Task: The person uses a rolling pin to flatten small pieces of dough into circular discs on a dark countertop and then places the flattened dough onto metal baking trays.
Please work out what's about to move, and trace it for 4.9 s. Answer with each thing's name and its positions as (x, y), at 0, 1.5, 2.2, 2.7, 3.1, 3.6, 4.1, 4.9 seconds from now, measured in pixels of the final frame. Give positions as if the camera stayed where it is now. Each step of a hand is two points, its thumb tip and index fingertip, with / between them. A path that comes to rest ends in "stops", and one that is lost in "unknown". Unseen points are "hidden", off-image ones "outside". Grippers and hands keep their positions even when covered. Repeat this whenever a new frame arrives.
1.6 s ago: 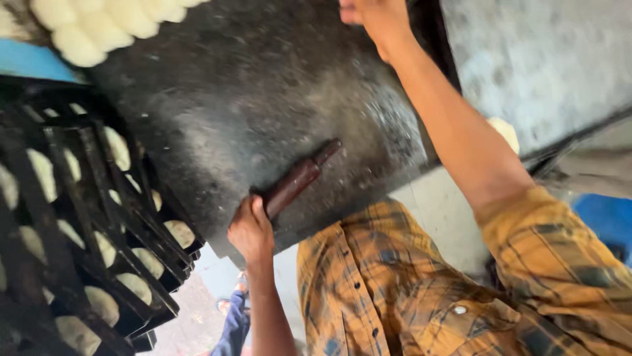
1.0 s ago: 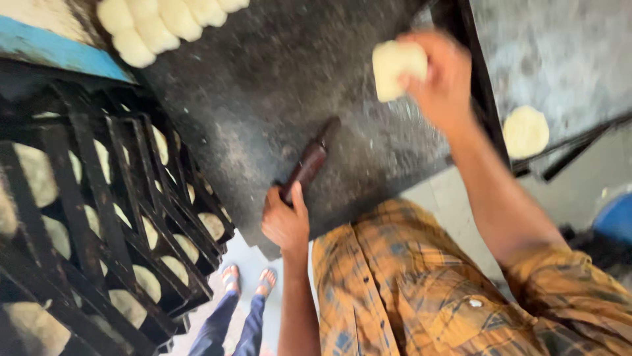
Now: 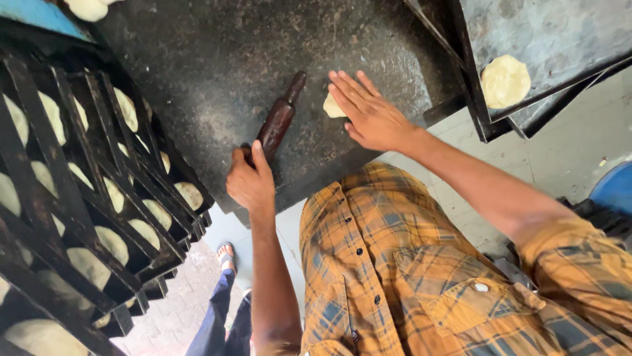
dark wooden rolling pin: (275, 127) (307, 155) (306, 140) (302, 137) (286, 148) (261, 142) (261, 139) (299, 103)
pale dough piece: (338, 105) (357, 91) (490, 23) stops
pale dough piece: hidden hidden hidden hidden hidden (343, 100) (322, 103) outside
left hand: (256, 140)/(249, 153) (273, 157)/(269, 162) (273, 144)/(272, 151) (276, 143)/(269, 148) (254, 156)/(252, 164) (231, 151)/(233, 163) (229, 149)/(230, 158) (257, 86)/(255, 99)
right hand: (346, 125)/(332, 92) (367, 89)/(370, 62) (537, 16)/outside outside unknown

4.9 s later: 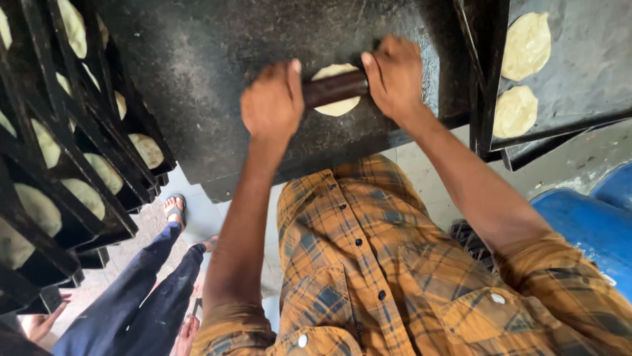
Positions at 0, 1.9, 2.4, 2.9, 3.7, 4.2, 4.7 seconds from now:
dark wooden rolling pin: (333, 89) (308, 131) (308, 125) (313, 128) (325, 107) (371, 110) (358, 138)
pale dough piece: hidden hidden hidden (411, 106) (378, 93) (364, 86) (389, 86)
left hand: (294, 60)/(284, 74) (269, 137)/(270, 145) (268, 133)/(268, 143) (277, 125)/(274, 135) (291, 106)/(285, 119) (344, 92)/(330, 97) (334, 136)/(325, 134)

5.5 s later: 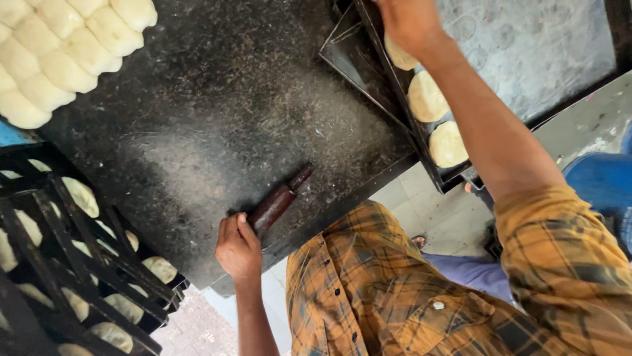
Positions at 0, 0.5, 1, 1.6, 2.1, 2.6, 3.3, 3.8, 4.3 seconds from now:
dark wooden rolling pin: (271, 208) (245, 218) (231, 228) (239, 212) (236, 211) (246, 191) (289, 201) (274, 217) (275, 202)
pale dough piece: hidden hidden (148, 60) (309, 160) (289, 170) (282, 170) (273, 175) (310, 170) (527, 103)
left hand: (241, 215)/(244, 215) (214, 231)/(217, 234) (199, 243)/(204, 244) (210, 226)/(213, 231) (204, 227)/(209, 232) (215, 203)/(218, 208) (269, 208)/(260, 207) (246, 224)/(244, 221) (249, 205)/(249, 206)

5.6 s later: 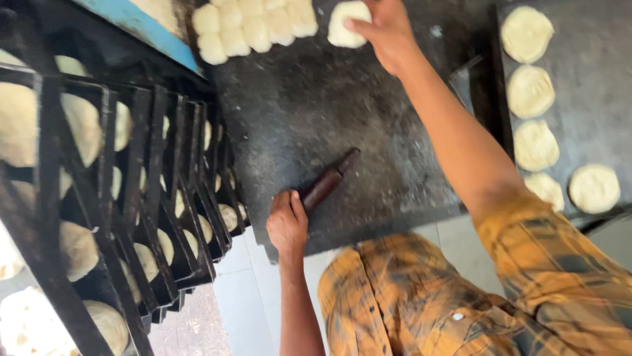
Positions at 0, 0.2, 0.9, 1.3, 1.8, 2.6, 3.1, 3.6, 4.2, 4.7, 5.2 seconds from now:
dark wooden rolling pin: (321, 188) (326, 176) (319, 171) (322, 168) (372, 136) (371, 195) (367, 192) (377, 179) (325, 184) (330, 177) (329, 180)
pale dough piece: hidden (424, 142) (403, 146) (389, 152) (378, 152) (389, 151) (597, 127) (565, 100) (579, 108) stops
pale dough piece: hidden hidden hidden hidden hidden hidden hidden hidden hidden (388, 104) (416, 168)
left hand: (294, 190)/(293, 192) (301, 180)/(298, 184) (294, 178)/(292, 182) (299, 172)/(297, 178) (353, 116)/(342, 127) (348, 190)/(344, 187) (346, 182)/(343, 181) (353, 173)/(349, 174) (296, 187)/(296, 188) (304, 179)/(303, 187) (304, 178)/(301, 182)

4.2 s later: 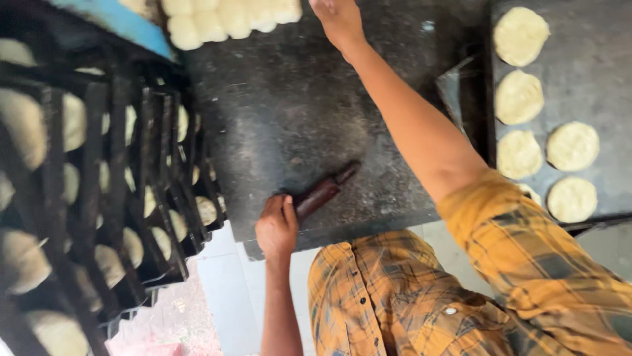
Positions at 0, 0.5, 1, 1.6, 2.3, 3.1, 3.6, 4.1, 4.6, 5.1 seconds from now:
dark wooden rolling pin: (316, 198) (322, 191) (321, 193) (319, 182) (375, 180) (358, 205) (360, 200) (342, 193) (310, 200) (318, 189)
pale dough piece: hidden (387, 122) (410, 186) (380, 168) (375, 173) (413, 171) (582, 98) stops
pale dough piece: hidden hidden hidden hidden hidden hidden hidden hidden (261, 19) (408, 176)
left hand: (286, 199)/(286, 200) (295, 191)/(293, 199) (295, 190)/(292, 193) (295, 187)/(293, 193) (354, 147)/(341, 154) (335, 198)/(331, 196) (339, 194)/(335, 193) (317, 190)/(313, 189) (285, 201)/(283, 202) (291, 192)/(288, 194)
right hand: (314, 2)/(325, 7) (386, 128)/(396, 101) (401, 192)/(404, 176) (362, 210)/(373, 166) (403, 154)/(410, 163) (421, 170)/(428, 143) (585, 114)/(587, 110) unknown

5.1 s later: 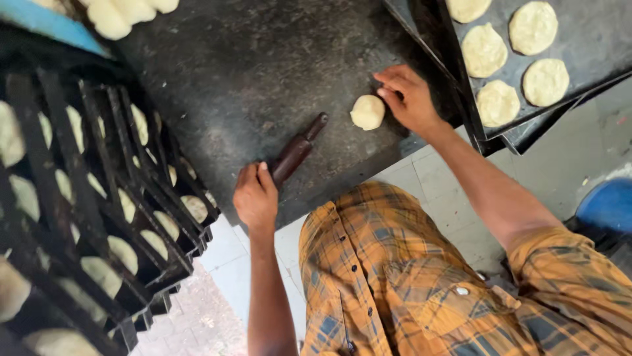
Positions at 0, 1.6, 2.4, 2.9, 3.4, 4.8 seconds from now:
dark wooden rolling pin: (290, 159) (335, 106) (327, 170) (324, 169) (305, 165) (273, 161)
pale dough piece: (367, 112) (367, 112) (373, 115) outside outside hidden
left hand: (263, 168)/(261, 171) (304, 76)/(294, 93) (302, 170)/(296, 168) (299, 167)/(298, 166) (276, 172)/(274, 172) (246, 170)/(247, 175)
right hand: (373, 104)/(367, 89) (363, 81)/(375, 92) (374, 114)/(375, 88) outside outside (375, 139)/(373, 111)

